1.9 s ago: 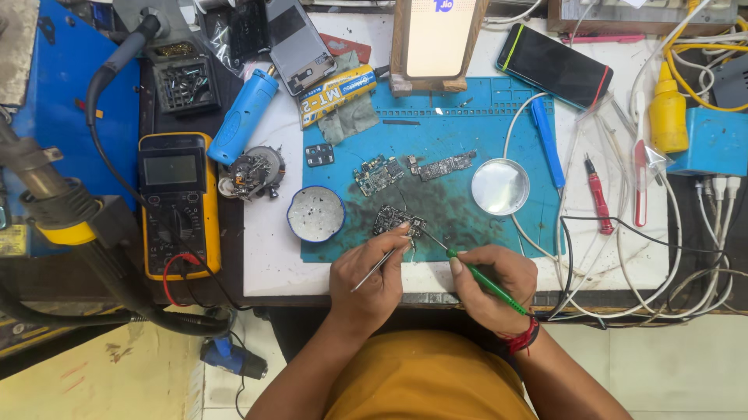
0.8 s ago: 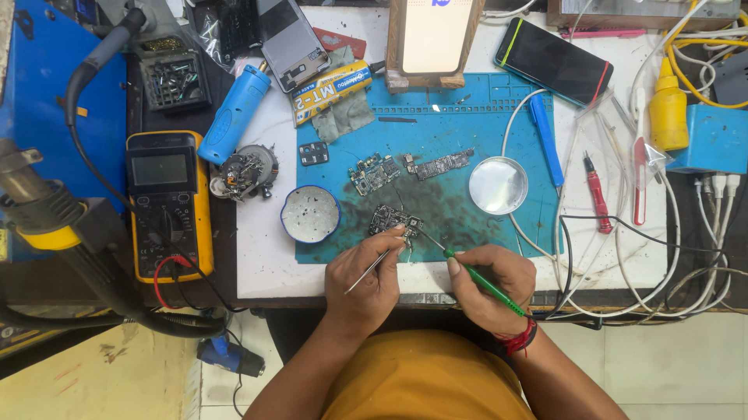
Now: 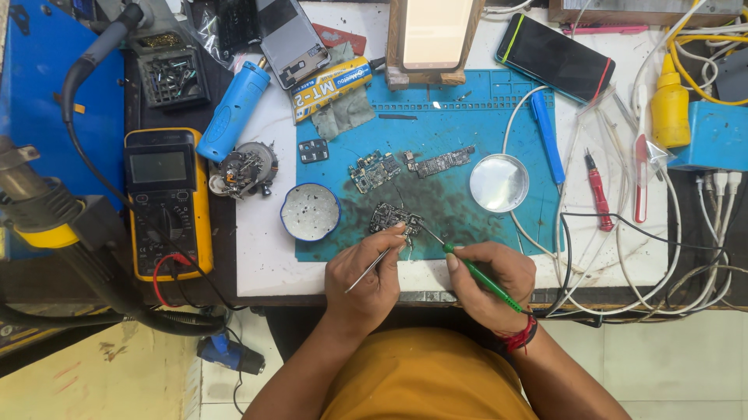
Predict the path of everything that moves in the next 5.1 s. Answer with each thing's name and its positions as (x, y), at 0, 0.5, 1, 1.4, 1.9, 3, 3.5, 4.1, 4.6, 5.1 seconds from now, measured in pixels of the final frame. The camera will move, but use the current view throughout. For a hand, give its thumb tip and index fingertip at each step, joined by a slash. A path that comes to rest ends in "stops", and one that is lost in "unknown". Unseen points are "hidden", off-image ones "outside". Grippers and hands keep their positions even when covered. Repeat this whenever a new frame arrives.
green-handled soldering iron: (473, 271) (471, 274) (472, 272) (472, 272) (473, 274) (427, 248) (422, 240) (449, 235) (489, 279) (482, 283)
metal tweezers: (372, 268) (371, 269) (372, 269) (372, 269) (372, 268) (339, 260) (335, 264) (347, 250) (365, 261) (364, 261)
small black circuit board: (394, 220) (394, 220) (394, 220) (394, 220) (394, 220) (388, 231) (388, 224) (411, 222) stops
left hand: (398, 244)/(396, 240) (398, 245)/(396, 241) (399, 245)/(395, 241) (399, 245)/(396, 242) (398, 245)/(396, 241) (368, 247)/(358, 241) (363, 251)/(351, 244) (381, 243)/(374, 235) (399, 249)/(394, 245) (397, 249)/(392, 246)
right hand: (454, 256)/(460, 252) (450, 259)/(456, 255) (452, 258)/(458, 253) (453, 257)/(458, 253) (454, 259)/(460, 256) (412, 255)/(408, 214) (406, 255)/(403, 206) (415, 251)/(434, 202) (470, 266)/(477, 261) (463, 269)/(469, 267)

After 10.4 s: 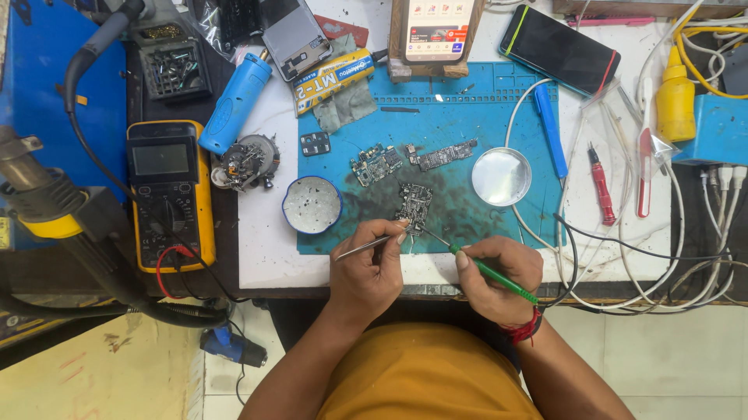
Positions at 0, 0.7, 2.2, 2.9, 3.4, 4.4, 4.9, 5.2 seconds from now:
green-handled soldering iron: (482, 268) (482, 269) (453, 245) (476, 232) (486, 265) stops
metal tweezers: (369, 245) (371, 245) (348, 243) (362, 248) (379, 257) stops
left hand: (400, 233)/(395, 230) (399, 234)/(394, 228) (384, 233)/(377, 226) (398, 234)/(394, 225) (409, 237)/(411, 227) stops
right hand: (462, 254)/(469, 253) (462, 254)/(468, 253) (411, 255)/(439, 212) (460, 240)/(475, 195) (466, 252)/(473, 245) stops

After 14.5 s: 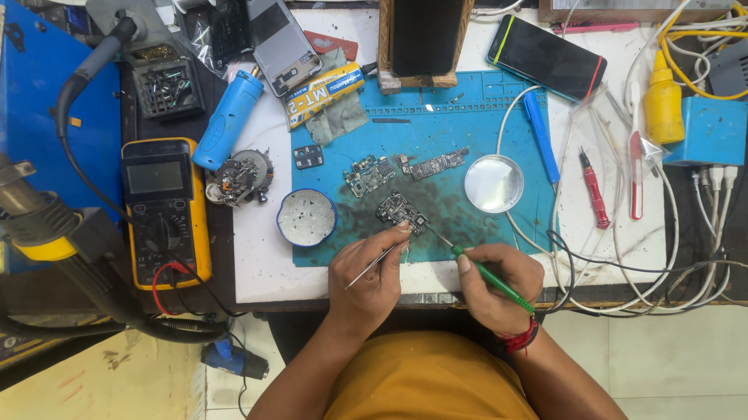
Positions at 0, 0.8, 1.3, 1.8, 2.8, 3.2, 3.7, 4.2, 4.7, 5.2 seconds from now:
green-handled soldering iron: (483, 272) (453, 265) (425, 243) (469, 251) (477, 272) stops
metal tweezers: (374, 264) (346, 259) (332, 257) (358, 248) (362, 255) stops
left hand: (403, 244)/(402, 235) (378, 244)/(374, 232) (360, 247)/(351, 234) (388, 240)/(387, 230) (392, 240)/(390, 233) stops
right hand: (465, 257)/(470, 253) (437, 255)/(431, 228) (399, 251)/(406, 204) (457, 249)/(463, 224) (457, 260)/(462, 256) stops

